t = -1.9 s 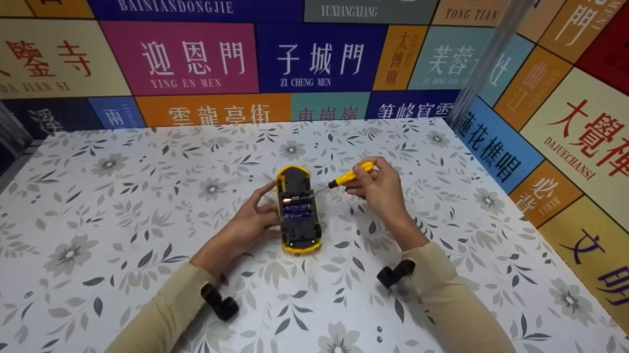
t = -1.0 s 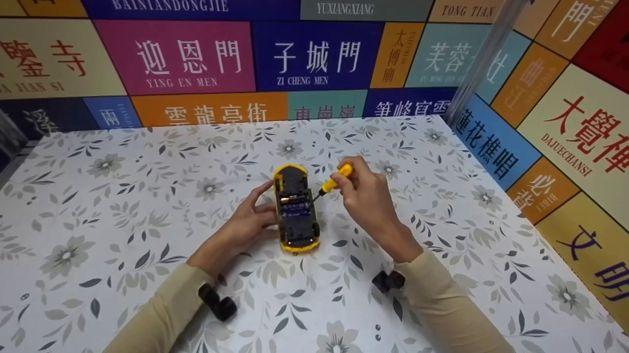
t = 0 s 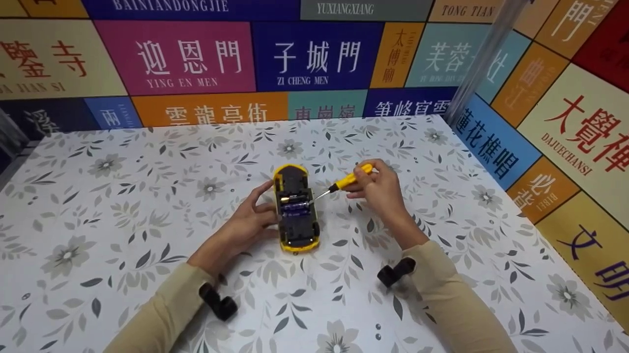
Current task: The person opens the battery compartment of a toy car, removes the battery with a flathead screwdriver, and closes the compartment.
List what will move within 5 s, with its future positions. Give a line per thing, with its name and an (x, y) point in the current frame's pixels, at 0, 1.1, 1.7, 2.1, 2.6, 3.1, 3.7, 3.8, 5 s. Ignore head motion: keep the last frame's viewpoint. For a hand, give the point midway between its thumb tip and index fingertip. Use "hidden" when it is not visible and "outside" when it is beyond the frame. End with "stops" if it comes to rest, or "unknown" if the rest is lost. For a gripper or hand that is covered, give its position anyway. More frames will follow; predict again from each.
yellow flathead screwdriver: (343, 182) (332, 187) (326, 191) (334, 188) (342, 187) (344, 187) (346, 178) (346, 178) (327, 182)
right hand: (361, 164) (341, 172) (333, 176) (347, 170) (357, 168) (361, 169) (361, 160) (362, 159) (336, 169)

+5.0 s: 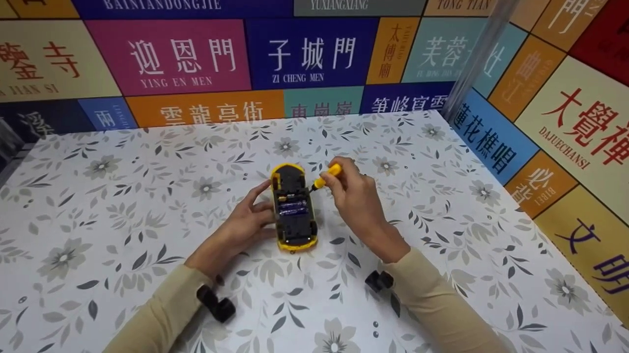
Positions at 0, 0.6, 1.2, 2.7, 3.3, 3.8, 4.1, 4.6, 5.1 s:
yellow flathead screwdriver: (322, 180) (333, 177) (361, 154) (420, 157) (425, 164) (419, 170) stops
right hand: (332, 167) (348, 160) (379, 138) (443, 148) (444, 159) (437, 170) (433, 175) stops

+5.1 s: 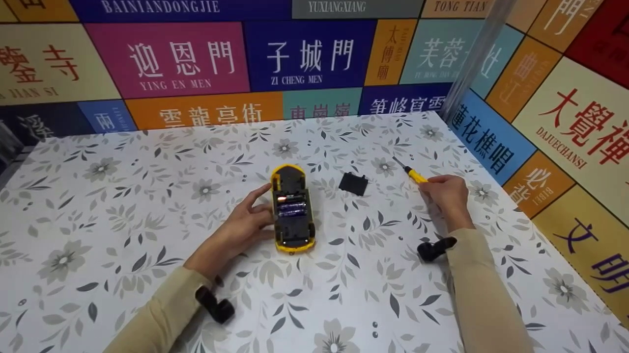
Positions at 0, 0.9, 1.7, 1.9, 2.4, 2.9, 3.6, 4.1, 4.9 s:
yellow toy car: (292, 209) (292, 210) (295, 215) (298, 220) (304, 232) (304, 232) (312, 209) (313, 199) (313, 204)
left hand: (280, 197) (280, 197) (284, 198) (287, 202) (294, 210) (293, 210) (287, 189) (287, 194) (286, 197)
right hand: (428, 179) (414, 163) (359, 166) (350, 170) (338, 179) (335, 187) (351, 174) (356, 173) (356, 185)

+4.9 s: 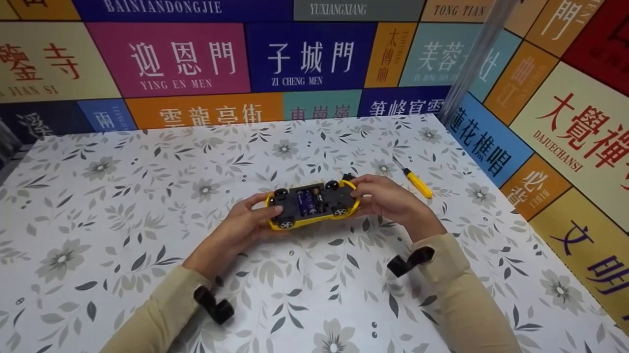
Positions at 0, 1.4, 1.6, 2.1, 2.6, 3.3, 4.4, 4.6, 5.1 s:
yellow toy car: (313, 204) (313, 215) stops
purple AA battery: (304, 204) (304, 204) (304, 204) (304, 204) (308, 218) hidden (307, 213) (316, 202) (357, 172)
right hand: (355, 186) (325, 196) (320, 201) (313, 210) (312, 212) (311, 211) (312, 212) (320, 198) (364, 156)

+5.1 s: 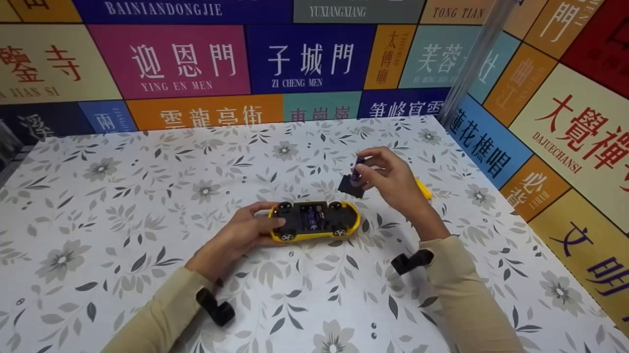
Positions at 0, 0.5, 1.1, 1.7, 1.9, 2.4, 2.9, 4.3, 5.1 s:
purple AA battery: (357, 174) (376, 168) (383, 177) (383, 194) stops
right hand: (364, 158) (380, 155) (389, 164) (387, 186) (387, 189) (387, 178) (356, 180) (320, 213) (315, 218)

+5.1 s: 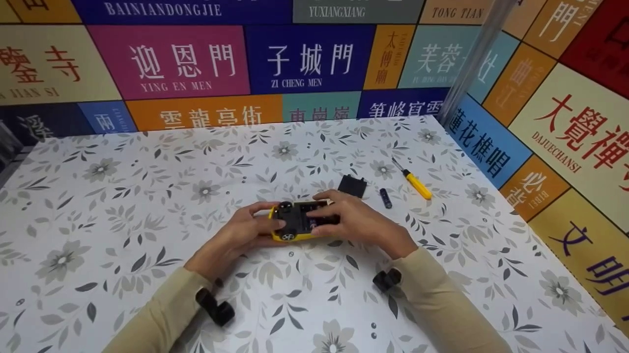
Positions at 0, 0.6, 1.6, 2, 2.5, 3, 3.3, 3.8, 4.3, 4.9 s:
purple AA battery: (313, 222) (314, 220) (314, 218) (327, 199) (367, 170) (387, 165) (393, 170) (398, 180) (397, 190) (396, 197)
right hand: (315, 218) (317, 216) (318, 217) (331, 186) (371, 158) (391, 154) (398, 159) (402, 168) (401, 178) (397, 186)

